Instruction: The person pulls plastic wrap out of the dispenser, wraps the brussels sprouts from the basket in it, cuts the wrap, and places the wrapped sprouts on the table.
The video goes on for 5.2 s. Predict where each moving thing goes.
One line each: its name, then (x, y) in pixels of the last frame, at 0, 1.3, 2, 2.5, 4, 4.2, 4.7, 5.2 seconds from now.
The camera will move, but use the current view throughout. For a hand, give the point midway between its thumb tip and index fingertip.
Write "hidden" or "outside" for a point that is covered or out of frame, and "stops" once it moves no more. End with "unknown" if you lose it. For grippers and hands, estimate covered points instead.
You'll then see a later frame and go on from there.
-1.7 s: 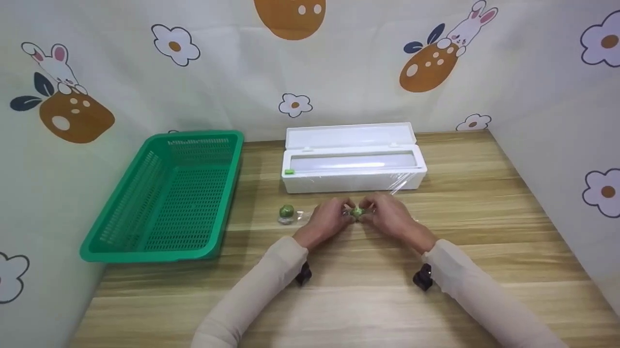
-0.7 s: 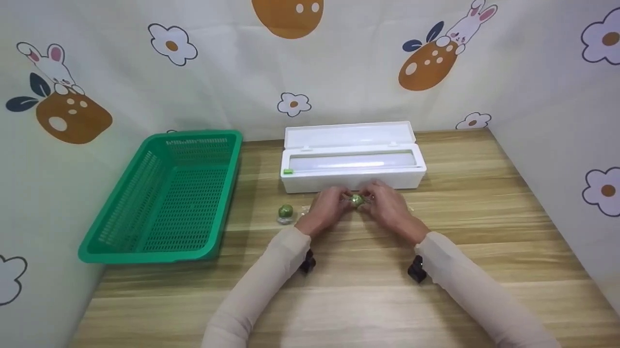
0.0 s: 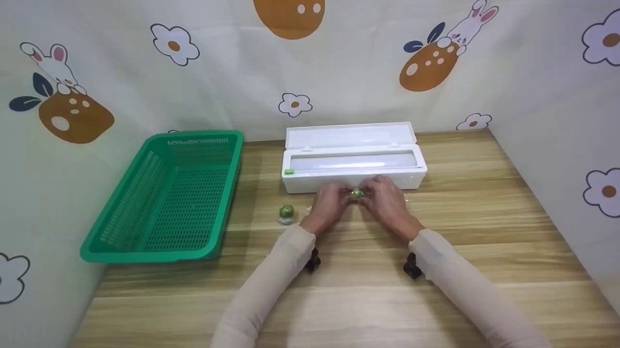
sheet of clear plastic wrap: (356, 191) (345, 201) stops
green slide cutter tab: (290, 171) (290, 171) (290, 171) (289, 171) (332, 171) (349, 170) (372, 168) (420, 164)
left hand: (350, 197) (289, 173) stops
right hand: (355, 199) (349, 183) (299, 175) (287, 176) (334, 174) (352, 173) (378, 172) (421, 171)

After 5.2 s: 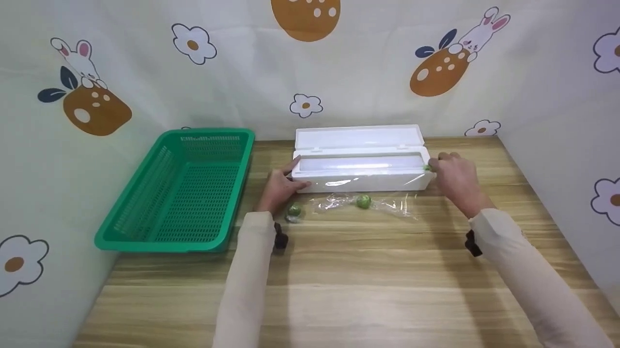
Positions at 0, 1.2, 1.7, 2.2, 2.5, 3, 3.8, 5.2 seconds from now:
left hand: (301, 172) (307, 178) (305, 184) (307, 190) (308, 199) (309, 214) (327, 201) (360, 205)
right hand: (429, 175) (412, 175) (414, 175) (415, 180) (416, 190) (417, 207) (408, 200) (364, 205)

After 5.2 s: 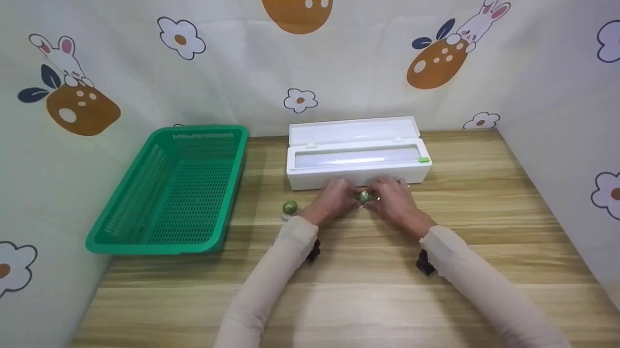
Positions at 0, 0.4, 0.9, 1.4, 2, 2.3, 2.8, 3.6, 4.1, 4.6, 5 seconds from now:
right hand: (361, 201) (362, 201) (359, 203) (359, 203) (358, 203) (362, 199) (366, 197) (367, 205) (363, 208) (363, 213) (359, 221)

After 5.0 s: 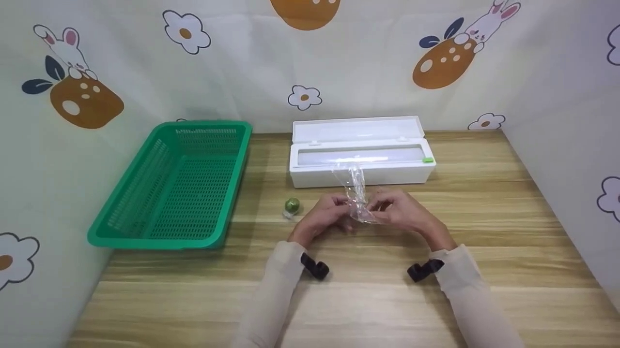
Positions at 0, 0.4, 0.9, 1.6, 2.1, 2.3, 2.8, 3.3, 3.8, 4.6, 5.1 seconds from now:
sheet of clear plastic wrap: (358, 195) (359, 195) (359, 194) (358, 195) (362, 196) (361, 196) (363, 201) (359, 207) (360, 212) (355, 203) (354, 206)
right hand: (362, 220) (362, 218) (364, 209) (358, 206) (361, 205) (361, 202) (363, 202) (358, 211) (363, 210) (352, 207) (351, 212)

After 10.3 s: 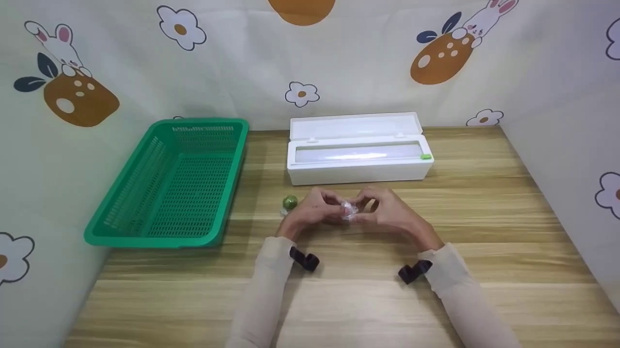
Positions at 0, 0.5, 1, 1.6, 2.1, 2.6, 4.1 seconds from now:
brussels sprout: (349, 210) (351, 213) (347, 207) (349, 208) (348, 205) (348, 202) (333, 208)
sheet of clear plastic wrap: (349, 210) (351, 213) (347, 207) (349, 208) (348, 205) (348, 202) (333, 208)
left hand: (344, 212) (343, 209) (343, 210) (345, 214) (343, 207) (344, 204) (329, 207)
right hand: (346, 214) (348, 213) (345, 209) (349, 209) (347, 203) (347, 201) (335, 209)

